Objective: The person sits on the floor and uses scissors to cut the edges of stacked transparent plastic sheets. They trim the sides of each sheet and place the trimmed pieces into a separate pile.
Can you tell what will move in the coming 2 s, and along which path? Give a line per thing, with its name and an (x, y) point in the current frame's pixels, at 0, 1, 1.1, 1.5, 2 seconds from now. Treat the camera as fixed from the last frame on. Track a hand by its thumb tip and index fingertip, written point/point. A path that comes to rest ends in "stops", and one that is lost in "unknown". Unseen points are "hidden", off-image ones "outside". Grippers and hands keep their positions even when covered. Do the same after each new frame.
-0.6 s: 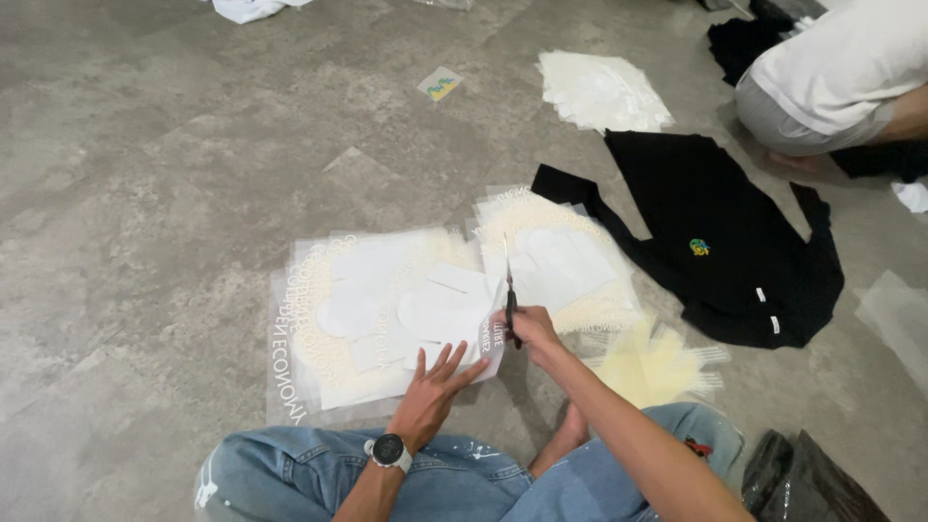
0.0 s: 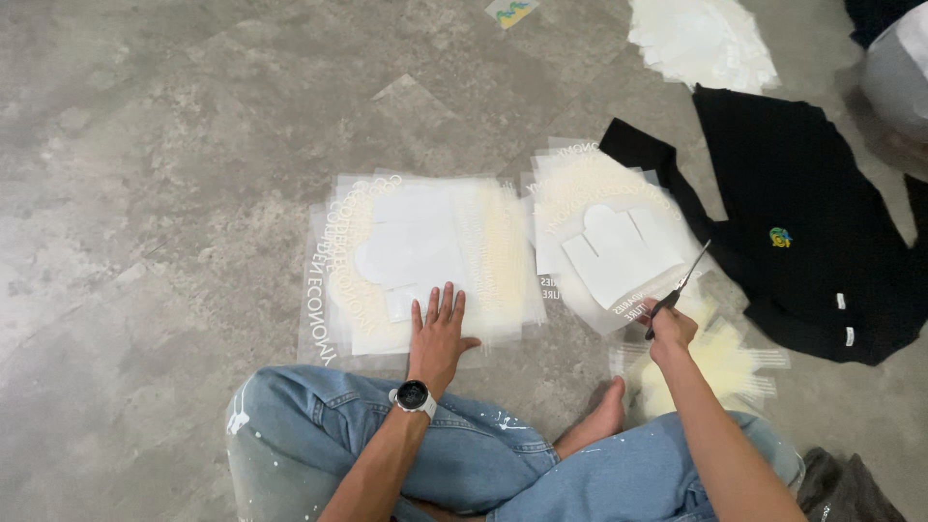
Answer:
black-handled scissors: (674, 294) (515, 373) (520, 373) (509, 366) (507, 366)
transparent plastic sheet with white print: (619, 249) (614, 227) stops
left hand: (478, 342)/(462, 292) (455, 333)/(482, 301) (454, 334)/(484, 304) (456, 339)/(488, 311) (457, 337)/(489, 313)
right hand: (642, 297)/(649, 302) (499, 379)/(502, 406) (504, 378)/(507, 406) (493, 371)/(501, 397) (491, 369)/(500, 394)

